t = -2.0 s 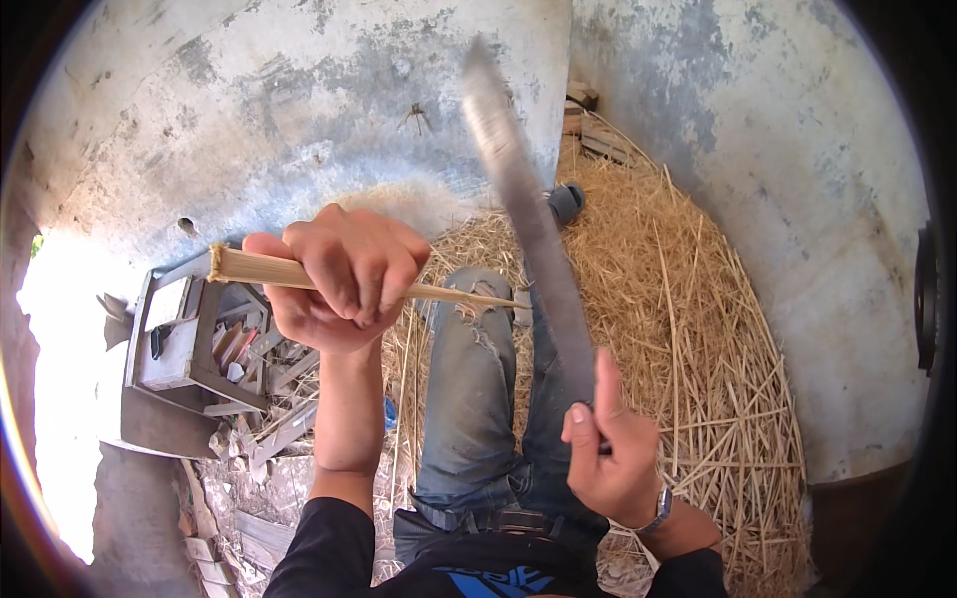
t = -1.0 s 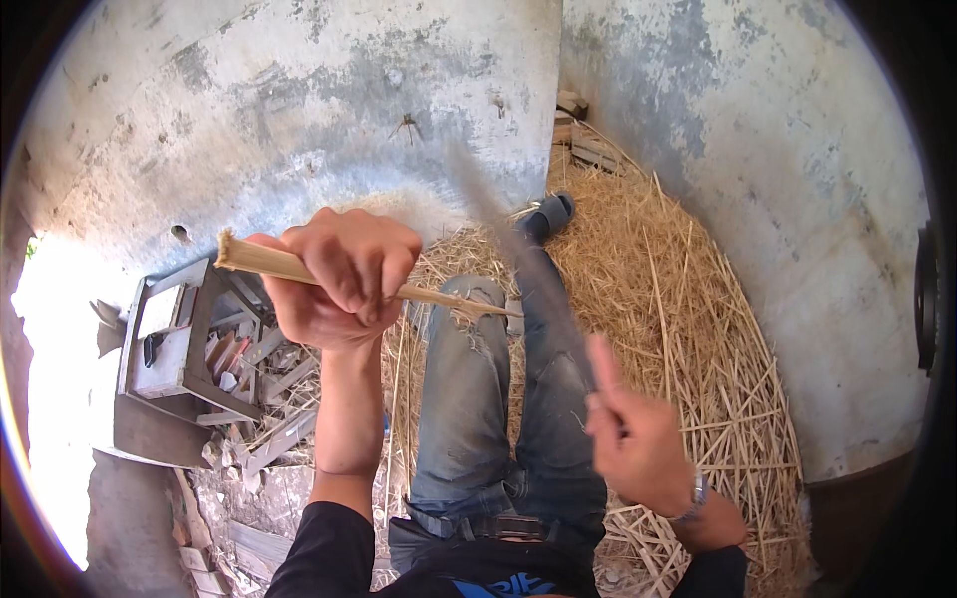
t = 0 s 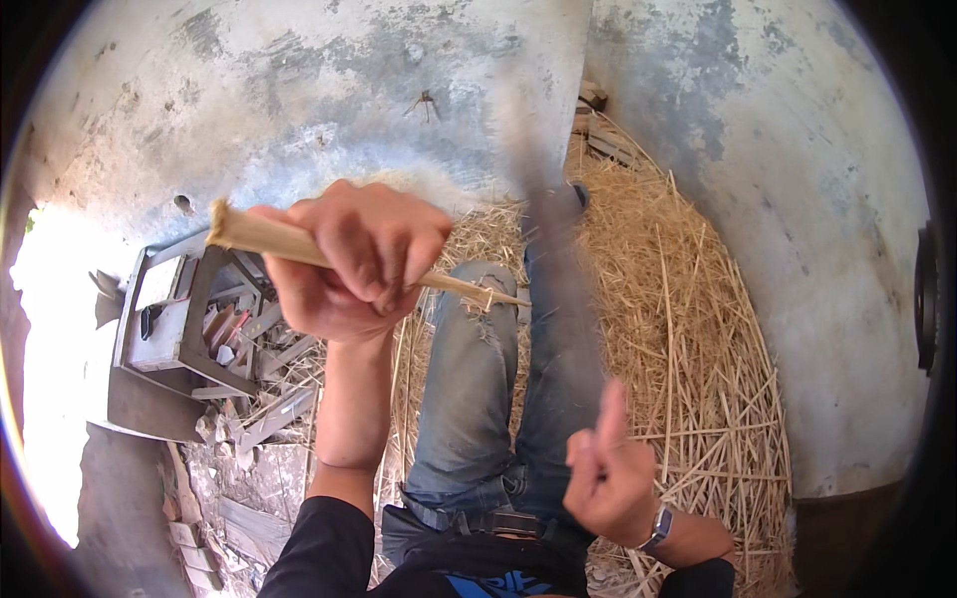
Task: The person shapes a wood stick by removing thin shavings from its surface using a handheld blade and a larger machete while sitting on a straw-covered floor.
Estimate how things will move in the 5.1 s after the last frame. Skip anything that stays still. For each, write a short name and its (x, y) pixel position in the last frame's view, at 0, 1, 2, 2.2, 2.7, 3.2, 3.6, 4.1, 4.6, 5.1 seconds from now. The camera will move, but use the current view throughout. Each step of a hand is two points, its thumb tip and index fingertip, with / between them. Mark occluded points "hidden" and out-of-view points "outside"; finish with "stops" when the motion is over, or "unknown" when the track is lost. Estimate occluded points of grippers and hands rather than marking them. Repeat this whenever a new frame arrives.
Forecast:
thin bamboo stick: (422, 278) (397, 267) (398, 266) (401, 264) (409, 269) (406, 270) (408, 276) (409, 274) (396, 282) (383, 296)
steel machete: (562, 277) (528, 302) (486, 310) (570, 264) (564, 290) (644, 258) (520, 283) (498, 288) (514, 291) (548, 266)
left hand: (237, 217)/(353, 297) (228, 222)/(343, 276) (218, 230)/(322, 259) (214, 250)/(320, 258) (284, 214)/(326, 262) (245, 217)/(328, 266) (244, 226)/(325, 277) (227, 231)/(321, 276) (222, 247)/(313, 295) (198, 286)/(302, 323)
right hand: (580, 442)/(591, 374) (594, 423)/(589, 357) (579, 422)/(579, 357) (588, 421)/(592, 355) (601, 433)/(598, 367) (594, 420)/(632, 359) (552, 397)/(562, 344) (526, 373)/(526, 331) (523, 360)/(537, 322) (512, 293)/(525, 295)

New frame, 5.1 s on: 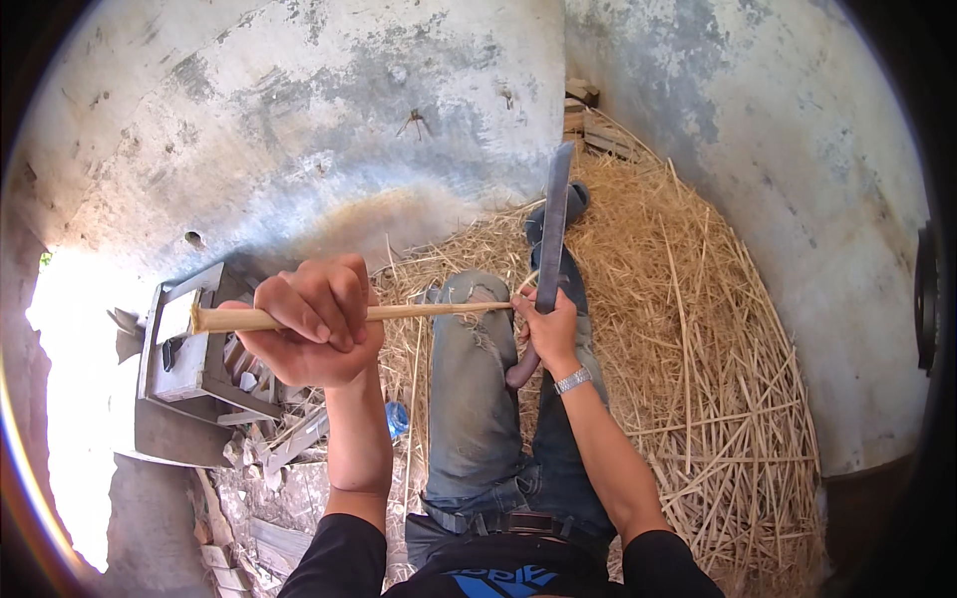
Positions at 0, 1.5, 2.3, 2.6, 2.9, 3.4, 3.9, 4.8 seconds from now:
thin bamboo stick: (377, 312) (386, 332) (391, 313) (395, 312) (398, 312) (395, 315) (383, 318) (385, 334)
steel machete: (549, 269) (530, 296) (473, 316) (481, 321) (486, 319) (552, 282) (529, 305) (670, 343)
left hand: (213, 316)/(307, 342) (247, 302)/(327, 389) (230, 294)/(325, 350) (231, 293)/(324, 345) (237, 297)/(331, 344) (230, 307)/(324, 348) (219, 315)/(310, 350) (200, 344)/(282, 374)
right hand: (516, 299)/(528, 299) (562, 369)/(563, 311) (553, 430)/(537, 374) (552, 438)/(534, 370) (551, 422)/(540, 363) (569, 432)/(560, 370) (571, 437)/(570, 368) (665, 407)/(681, 379)

